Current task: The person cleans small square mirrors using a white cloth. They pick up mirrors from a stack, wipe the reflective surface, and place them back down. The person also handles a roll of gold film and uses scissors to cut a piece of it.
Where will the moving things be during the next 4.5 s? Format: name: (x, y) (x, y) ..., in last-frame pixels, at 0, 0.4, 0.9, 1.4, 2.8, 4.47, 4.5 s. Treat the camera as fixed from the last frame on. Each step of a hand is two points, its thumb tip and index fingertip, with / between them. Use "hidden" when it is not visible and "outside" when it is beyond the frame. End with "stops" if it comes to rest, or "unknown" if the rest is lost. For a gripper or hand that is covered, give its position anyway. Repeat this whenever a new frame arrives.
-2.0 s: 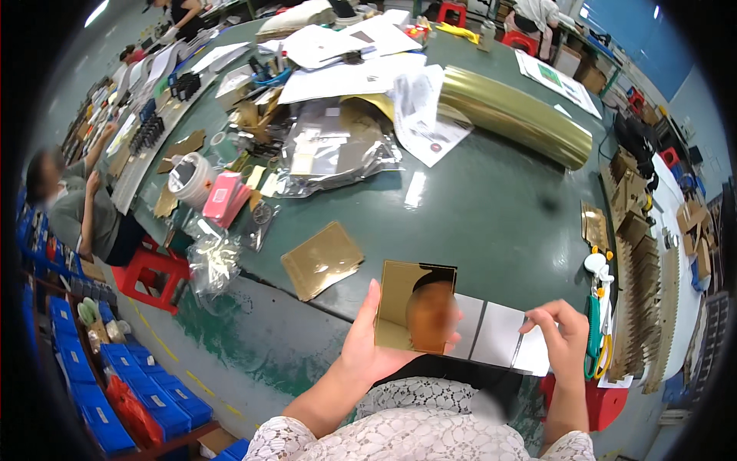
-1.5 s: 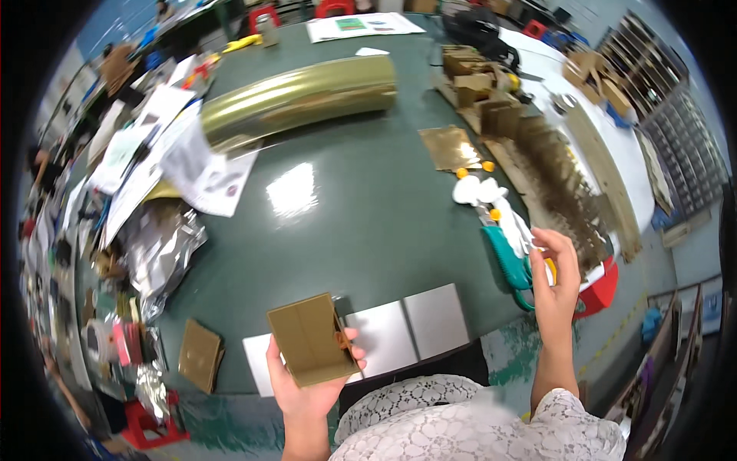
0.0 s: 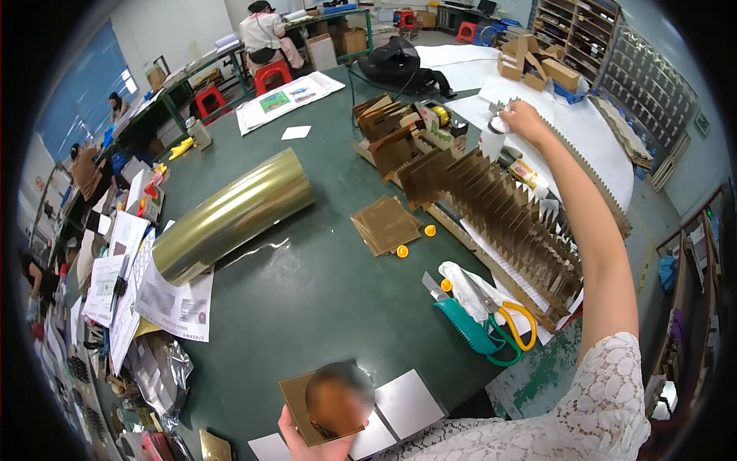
square gold mirror: (322, 406) (342, 411) (355, 439) (370, 451) (357, 446) (367, 443) (366, 443)
white cloth wad: (501, 121) (489, 139) (356, 436) (345, 434) (362, 428) (355, 399) (359, 395)
left hand: (280, 402)/(321, 381) (294, 408)/(350, 384) (316, 433)/(364, 411) (328, 435)/(381, 416) (314, 439)/(371, 417) (323, 438)/(380, 418) (322, 438)/(380, 417)
right hand: (499, 114)/(507, 117) (494, 130)/(500, 139) (382, 439)/(354, 435) (373, 435)/(347, 433) (388, 431)/(360, 427) (380, 402)/(361, 398) (384, 395)/(365, 391)

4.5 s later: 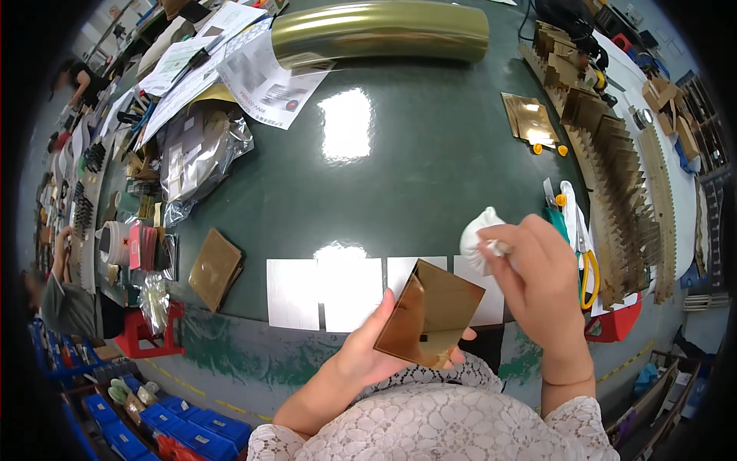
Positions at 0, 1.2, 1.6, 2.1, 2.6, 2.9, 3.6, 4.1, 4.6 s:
white cloth wad: (483, 240) (486, 272) (448, 301) (437, 293) (484, 262) (499, 254) (446, 235) (482, 239) (426, 245)
right hand: (498, 258)/(496, 238) (496, 293)/(494, 267) (467, 330)/(453, 300) (459, 318)/(441, 295) (500, 279)/(496, 260) (510, 278)/(509, 250) (456, 260)/(457, 239) (491, 258)/(495, 237) (440, 261)/(433, 241)

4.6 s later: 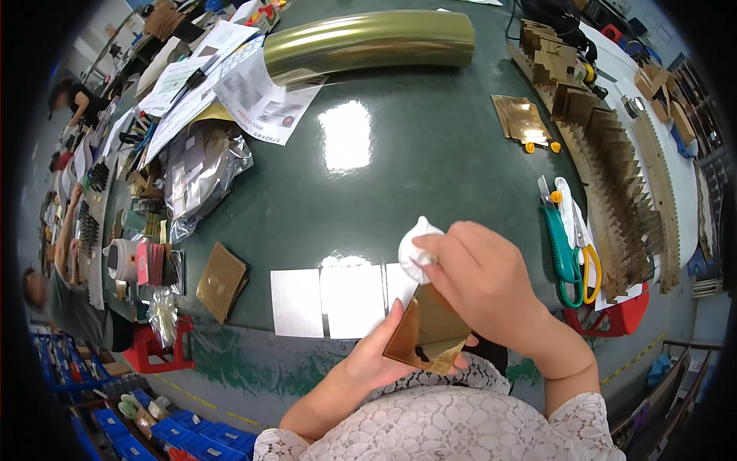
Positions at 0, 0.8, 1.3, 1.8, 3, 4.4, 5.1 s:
square gold mirror: (428, 327) (407, 302) (428, 317) (411, 302) (387, 278) (405, 284) (405, 287)
white cloth wad: (420, 249) (485, 228) (413, 263) (457, 255) (483, 266) (543, 238) (494, 272)
left hand: (393, 294)/(457, 300) (351, 279)/(432, 276) (390, 291)/(443, 283) (370, 283)/(435, 276) (337, 264)/(402, 245) (360, 271)/(422, 253) (360, 269)/(418, 254)
right hand: (435, 264)/(427, 245) (494, 237)/(497, 218) (431, 285)/(424, 258) (476, 270)/(476, 251) (498, 270)/(499, 256) (453, 310)/(475, 217) (498, 284)/(506, 263)

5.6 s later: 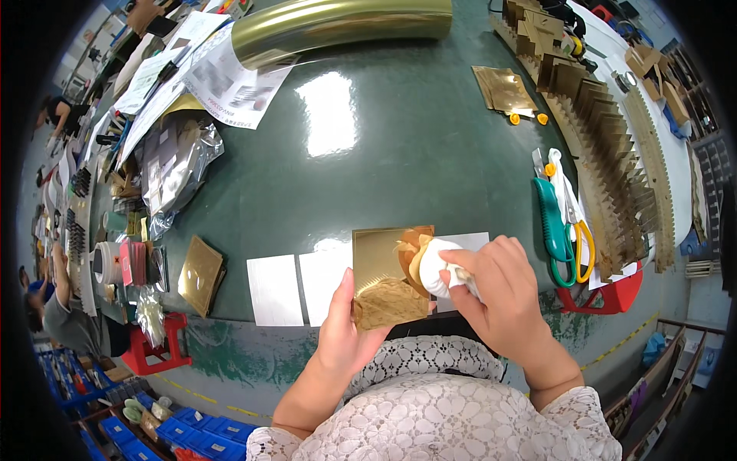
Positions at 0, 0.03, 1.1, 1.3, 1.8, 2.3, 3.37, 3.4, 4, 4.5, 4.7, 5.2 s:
square gold mirror: (393, 277) (392, 277) (394, 283) (392, 283) (397, 284) (399, 291) (381, 263) (379, 262) (350, 259) (365, 262) (365, 261) (346, 259)
white cloth wad: (443, 267) (443, 266) (488, 208) (489, 213) (432, 267) (463, 196) (377, 331) (377, 331) (389, 365) (356, 330) (354, 345) (445, 306)
left hand: (345, 269)/(397, 245) (344, 269)/(397, 244) (348, 262)/(414, 250) (347, 263)/(413, 250) (348, 267)/(403, 249) (356, 267)/(422, 257) (329, 279)/(410, 237) (328, 278)/(408, 236) (289, 263)/(373, 216) (301, 280)/(400, 232) (302, 275)/(397, 230) (286, 256)/(363, 221)
right hand: (454, 279)/(453, 259) (455, 283)/(452, 259) (495, 213)/(502, 198) (496, 218)/(504, 203) (447, 288)/(441, 262) (468, 206)/(476, 192) (404, 352)/(379, 325) (403, 351)/(378, 324) (404, 379)/(386, 361) (387, 352)/(355, 333) (381, 363)/(347, 350) (459, 321)/(454, 298)

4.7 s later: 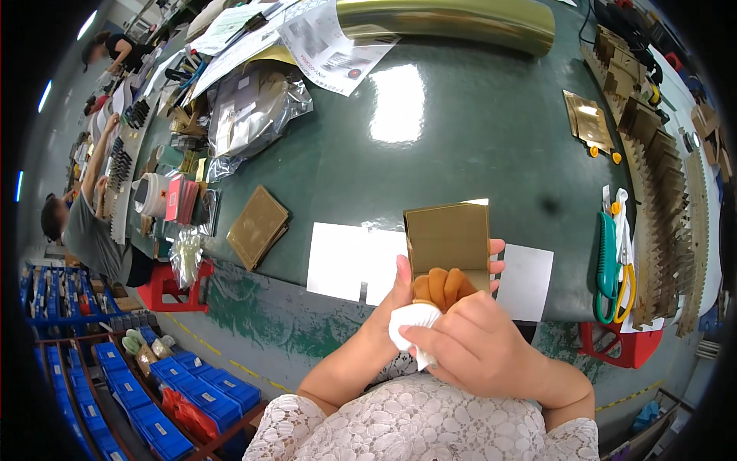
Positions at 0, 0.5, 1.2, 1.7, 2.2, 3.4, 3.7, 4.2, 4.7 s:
square gold mirror: (448, 250) (424, 244) (455, 265) (522, 306) (549, 279) (531, 207) (529, 208) (540, 189) (540, 189)
white cloth wad: (415, 331) (511, 310) (594, 232) stops
left hand: (386, 249)/(477, 228) (362, 228)/(447, 211) (403, 241)/(484, 237) (466, 384)/(473, 243) (518, 335)/(539, 204) (494, 239)/(544, 159) (494, 240)/(542, 161) (567, 139)/(561, 134) (597, 46)/(594, 52)
right hand: (432, 355)/(410, 334) (517, 328)/(524, 304) (526, 322)/(582, 238) (490, 369)/(557, 236) (529, 346)/(597, 234) (546, 305)/(584, 261) (545, 306)/(582, 261) (546, 305)/(584, 259) (549, 309)/(578, 269)

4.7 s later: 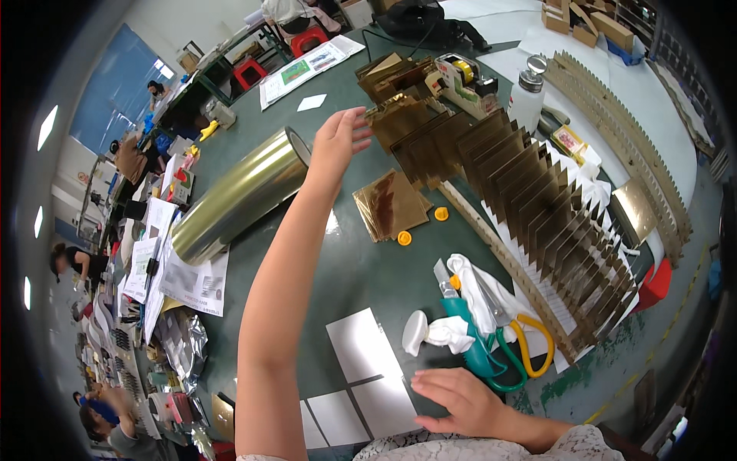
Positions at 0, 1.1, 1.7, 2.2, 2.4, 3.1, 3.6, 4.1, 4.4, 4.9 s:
square gold mirror: (397, 122) (326, 170) (347, 365) (338, 373) (337, 373) (338, 376) stops
left hand: (350, 109)/(363, 111) (281, 168)/(294, 168) (288, 355)/(306, 357) (285, 364)/(304, 365) (283, 365)/(303, 366) (282, 367)/(308, 355) (280, 370)/(306, 359) (282, 370)/(305, 360) (286, 369)/(306, 360) (286, 368)/(311, 358)
right hand: (418, 417)/(416, 383) (423, 411)/(420, 386) (426, 385)/(408, 356) (403, 390)/(384, 368) (399, 387)/(380, 367) (398, 391)/(379, 377) (395, 393)/(379, 379) (397, 392)/(380, 379) stops

